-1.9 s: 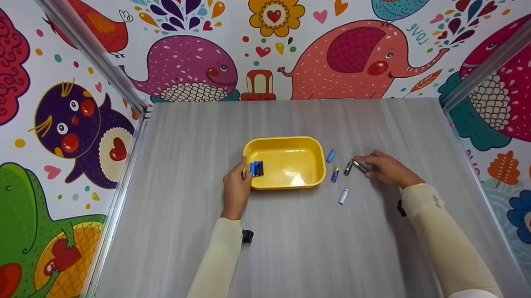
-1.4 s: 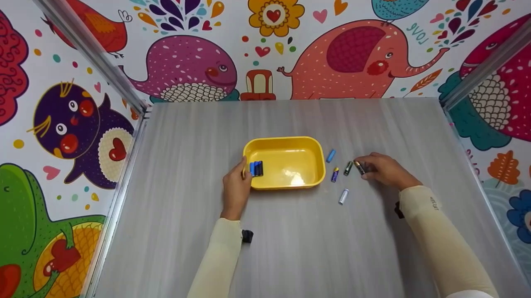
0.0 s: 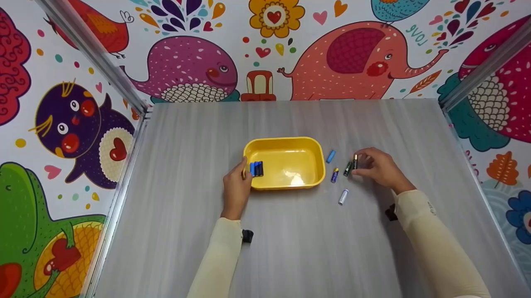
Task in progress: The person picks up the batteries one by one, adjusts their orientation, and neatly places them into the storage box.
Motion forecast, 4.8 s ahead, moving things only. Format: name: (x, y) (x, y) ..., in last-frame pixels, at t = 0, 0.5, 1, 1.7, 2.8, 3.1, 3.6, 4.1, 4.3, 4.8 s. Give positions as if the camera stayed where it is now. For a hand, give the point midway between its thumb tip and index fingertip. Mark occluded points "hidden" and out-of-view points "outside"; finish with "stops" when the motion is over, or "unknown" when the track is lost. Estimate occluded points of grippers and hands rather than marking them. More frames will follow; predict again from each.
black and gold battery: (355, 161) (338, 152) (307, 146) (278, 156) (266, 166) stops
right hand: (352, 169) (335, 158) (305, 152) (276, 161) (264, 172) (264, 173) (265, 173) (265, 174) (265, 173) (277, 157)

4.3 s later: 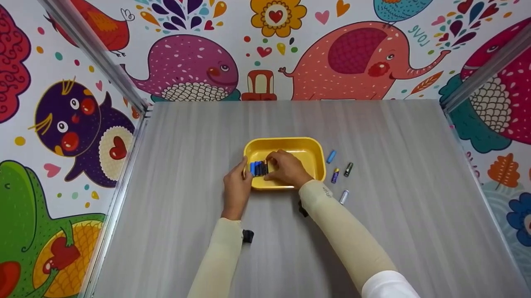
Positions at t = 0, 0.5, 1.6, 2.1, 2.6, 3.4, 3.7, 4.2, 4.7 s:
white battery: (344, 197) (344, 197) (344, 197) (344, 197) (343, 197) (344, 194) (344, 192) (340, 184) (324, 170)
right hand: (265, 173) (277, 157) (344, 179) (343, 198) (342, 204) (342, 202) (340, 200) (337, 191) (322, 176)

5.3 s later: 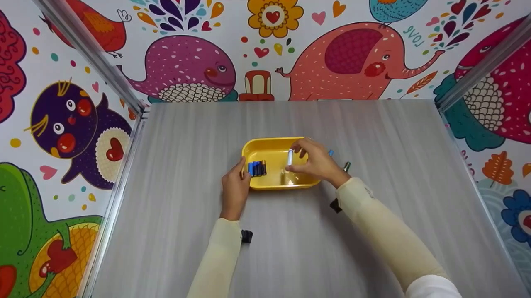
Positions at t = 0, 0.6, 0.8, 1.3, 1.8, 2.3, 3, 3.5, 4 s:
white battery: (290, 158) (272, 160) (271, 161) (269, 164) stops
right hand: (288, 164) (271, 165) (269, 165) (267, 170) (267, 172) (267, 173) (266, 173) (271, 157) (303, 142)

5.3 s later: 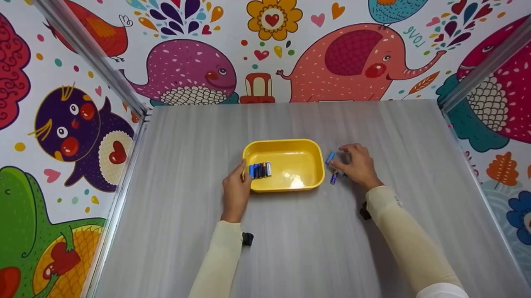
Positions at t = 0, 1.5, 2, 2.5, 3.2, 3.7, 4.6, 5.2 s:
light blue battery: (330, 157) (331, 157) (333, 149) (319, 145) (292, 154) (278, 160) (274, 167) (273, 169)
right hand: (334, 160) (330, 163) (331, 155) (318, 151) (290, 159) (277, 165) (272, 172) (271, 175)

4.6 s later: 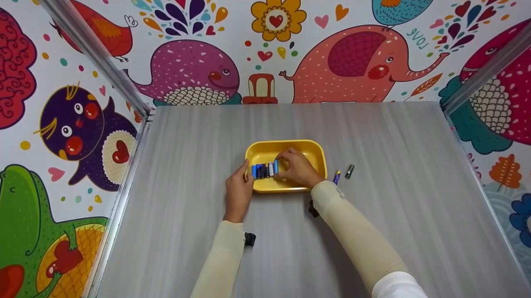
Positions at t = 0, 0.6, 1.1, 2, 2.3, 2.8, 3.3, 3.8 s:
right hand: (274, 173) (273, 175) (272, 176) (293, 151) (316, 145) (343, 151) (351, 164) (349, 173)

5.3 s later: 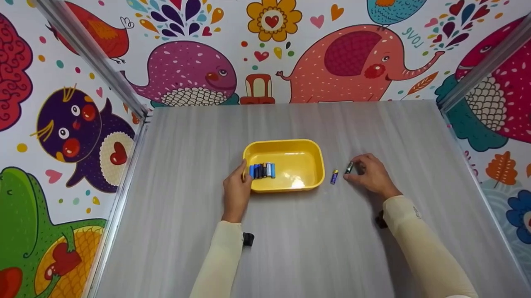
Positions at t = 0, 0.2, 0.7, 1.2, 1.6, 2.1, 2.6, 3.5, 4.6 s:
dark green battery: (349, 167) (348, 164) (336, 156) (314, 151) (298, 152) (288, 158) (281, 161) (278, 167) (277, 170)
right hand: (348, 174) (346, 171) (334, 163) (312, 157) (296, 158) (286, 164) (279, 167) (276, 173) (275, 176)

